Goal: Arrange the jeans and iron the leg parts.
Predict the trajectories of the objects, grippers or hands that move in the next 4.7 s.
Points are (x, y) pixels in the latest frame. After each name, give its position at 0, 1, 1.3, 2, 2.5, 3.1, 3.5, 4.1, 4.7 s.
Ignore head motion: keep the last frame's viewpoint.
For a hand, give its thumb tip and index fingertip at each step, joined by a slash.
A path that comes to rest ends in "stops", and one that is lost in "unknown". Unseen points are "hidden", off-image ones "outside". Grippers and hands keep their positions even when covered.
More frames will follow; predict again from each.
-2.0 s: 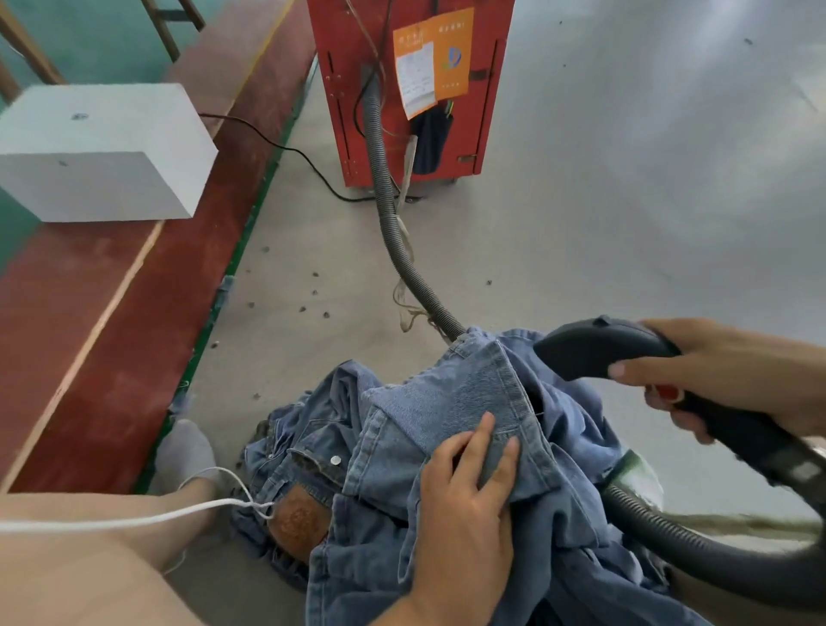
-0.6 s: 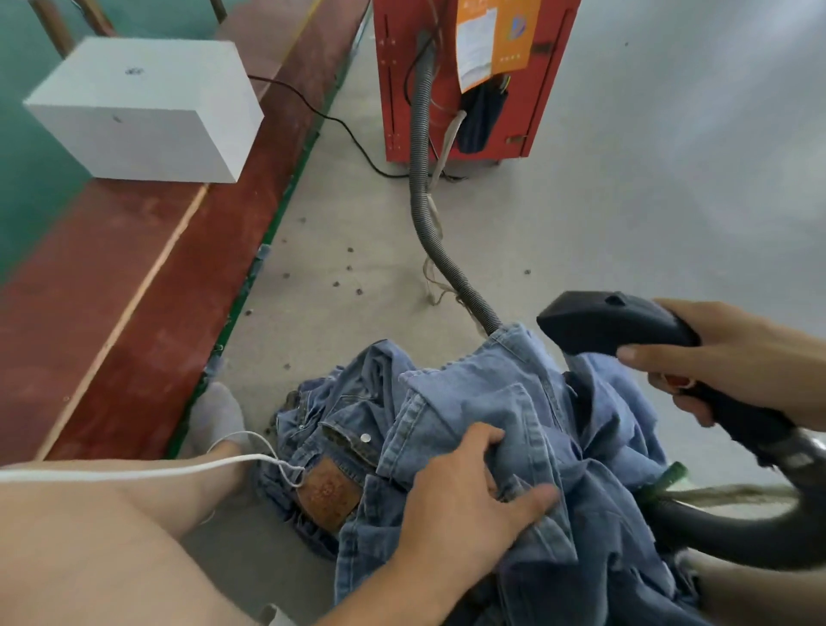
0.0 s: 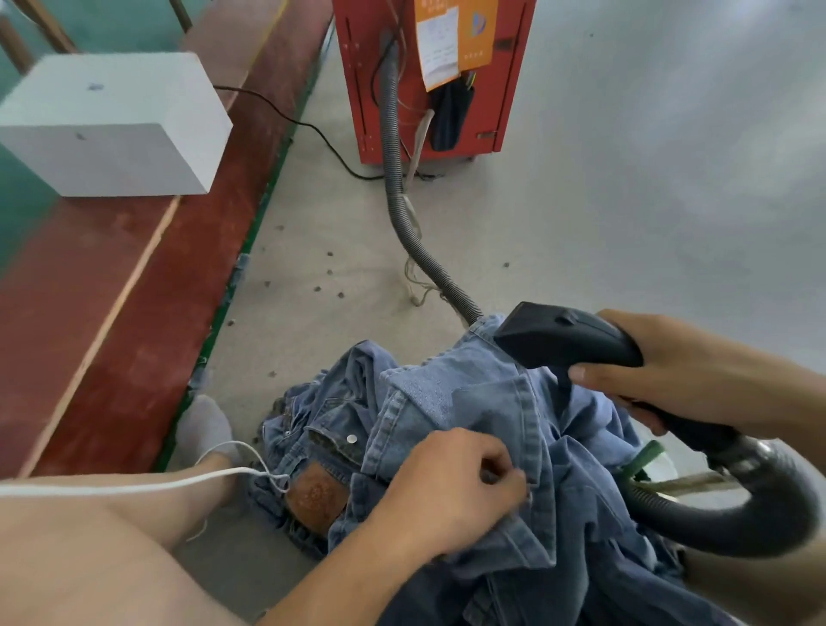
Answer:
blue denim jeans: (523, 478) (526, 495) (497, 483) (528, 470) (534, 481) (538, 486) (554, 491) (542, 526) (528, 515)
black handheld steamer with hose: (587, 342) (602, 369) (612, 324) (654, 303) (655, 343) (614, 369) (611, 313) (662, 353) (668, 351)
left hand: (538, 471)/(506, 481) (511, 528)/(575, 543) (428, 495)/(396, 473) (557, 482)/(540, 492) (519, 385)/(492, 394) (498, 418)/(523, 397) (541, 380)/(548, 374) (570, 452)/(547, 383) (534, 432)/(531, 381)
right hand: (572, 372)/(587, 367) (601, 417)/(591, 385) (603, 359)/(615, 352) (640, 334)/(654, 332) (640, 380)/(649, 368) (610, 406)/(609, 396) (606, 348)/(614, 317) (645, 359)/(643, 360) (656, 367)/(658, 366)

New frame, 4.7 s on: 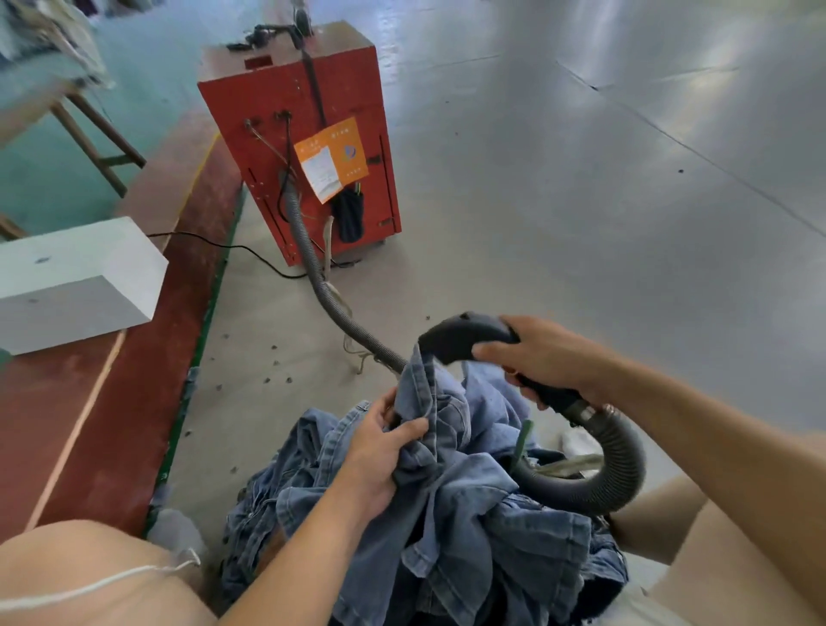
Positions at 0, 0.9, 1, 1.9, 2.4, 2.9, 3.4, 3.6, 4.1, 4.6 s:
blue denim jeans: (439, 497) (442, 506) (437, 516) (448, 491) (443, 505) (442, 497) (443, 502) (450, 500) (449, 500) (450, 510)
black handheld steamer with hose: (480, 338) (440, 401) (453, 372) (472, 348) (438, 400) (444, 349) (432, 375) (424, 374) (459, 340) (449, 387)
left hand: (427, 428)/(420, 392) (391, 404)/(407, 385) (393, 412)/(405, 384) (414, 422)/(333, 430) (422, 451)/(335, 432) (361, 428)/(323, 433) (371, 456)/(324, 454) (363, 456)/(321, 493) (414, 450)/(415, 443) (417, 454)/(417, 445)
right hand: (475, 351)/(480, 351) (441, 417)/(449, 408) (447, 385)/(456, 380) (465, 364)/(475, 360) (435, 412)/(447, 409) (439, 364)/(450, 361) (432, 397)/(436, 387) (422, 396)/(429, 385) (453, 361)/(462, 354) (446, 403)/(453, 397)

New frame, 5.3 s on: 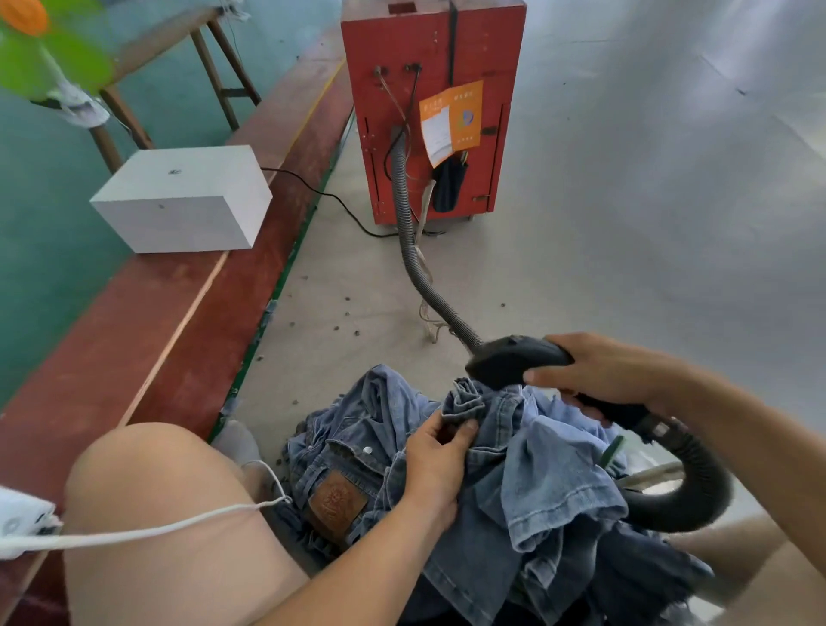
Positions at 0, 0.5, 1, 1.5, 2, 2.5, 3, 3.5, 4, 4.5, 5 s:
blue denim jeans: (523, 497) (522, 493) (520, 499) (515, 492) (525, 482) (534, 481) (544, 491) (553, 499) (553, 470) (551, 480) (551, 481)
black handheld steamer with hose: (532, 360) (524, 393) (499, 369) (500, 394) (523, 384) (525, 347) (542, 356) (555, 431) (544, 374) (522, 339) (527, 328)
left hand: (476, 421)/(475, 408) (479, 433)/(490, 421) (452, 426)/(405, 475) (463, 451)/(466, 446) (483, 426)/(475, 437) (495, 429)/(490, 425) (465, 419)/(485, 407) (471, 407)/(501, 408) (460, 390)/(500, 378) (471, 400)/(503, 386) (460, 396)/(494, 384)
right hand: (526, 377)/(530, 375) (519, 409)/(530, 407) (496, 388)/(501, 381) (498, 410)/(500, 403) (524, 409)/(536, 405) (522, 369)/(534, 370) (543, 378)/(551, 374) (569, 453)/(553, 433) (545, 398)/(547, 387) (519, 363)/(526, 361) (524, 352)/(533, 349)

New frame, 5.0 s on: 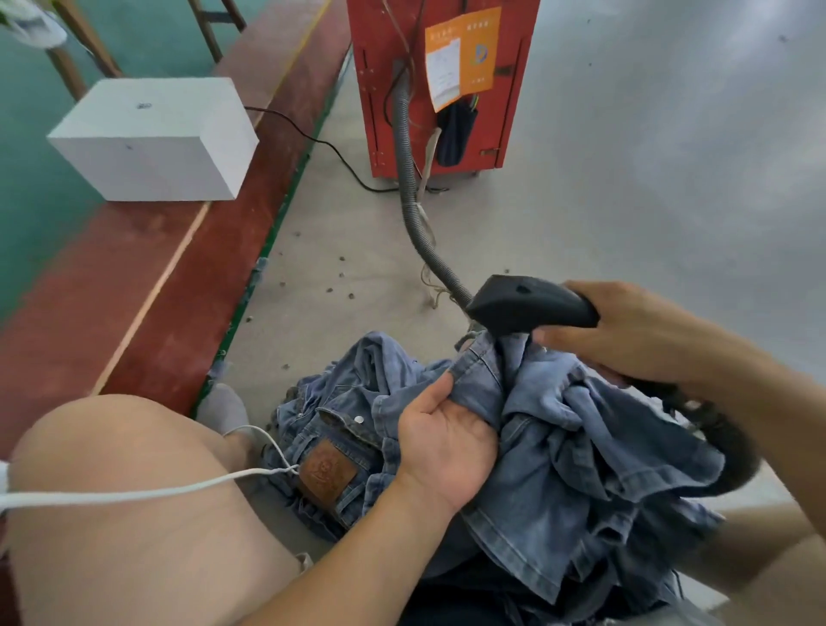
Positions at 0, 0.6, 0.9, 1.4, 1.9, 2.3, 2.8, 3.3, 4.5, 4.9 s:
blue denim jeans: (555, 471) (558, 470) (551, 466) (543, 461) (540, 460) (552, 461) (564, 466) (570, 477) (532, 394) (532, 394)
black handheld steamer with hose: (542, 305) (544, 356) (573, 319) (609, 281) (615, 322) (594, 309) (565, 347) (542, 317) (540, 294) (534, 262)
left hand: (461, 375)/(498, 363) (455, 383)/(493, 367) (457, 381)/(496, 366) (455, 320)/(485, 351) (475, 368)/(485, 342) (472, 377)/(494, 363) (489, 376)/(505, 359) (495, 395)/(525, 374) (432, 333)/(444, 328) (475, 313)/(471, 308)
right hand: (537, 333)/(548, 330) (544, 383)/(551, 377) (567, 349)/(576, 345) (592, 306)/(603, 304) (602, 346)/(612, 344) (586, 330)/(589, 325) (568, 371)/(567, 362) (542, 346)/(543, 336) (550, 324)/(542, 288) (547, 284)/(532, 235)

